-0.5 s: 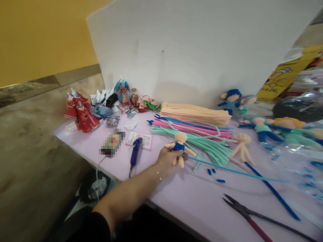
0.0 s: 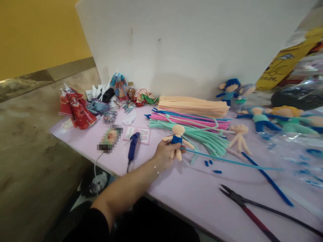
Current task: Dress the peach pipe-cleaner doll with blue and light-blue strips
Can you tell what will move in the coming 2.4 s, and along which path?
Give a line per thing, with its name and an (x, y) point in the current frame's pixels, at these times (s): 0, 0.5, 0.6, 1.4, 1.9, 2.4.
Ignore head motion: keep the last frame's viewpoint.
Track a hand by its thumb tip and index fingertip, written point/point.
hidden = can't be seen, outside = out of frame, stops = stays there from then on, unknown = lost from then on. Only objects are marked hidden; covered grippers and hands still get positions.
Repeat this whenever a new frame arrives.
peach pipe-cleaner doll with blue top: (177, 141) (183, 142) (184, 145) (181, 161) (183, 168) (185, 171)
light-blue pipe cleaner: (230, 161) (233, 165) (233, 167) (246, 181) (243, 182) (243, 184)
left hand: (184, 142)/(179, 139) (193, 145)/(186, 140) (195, 148)/(187, 144) (183, 162)/(177, 155) (184, 169)/(179, 163) (184, 173)/(179, 164)

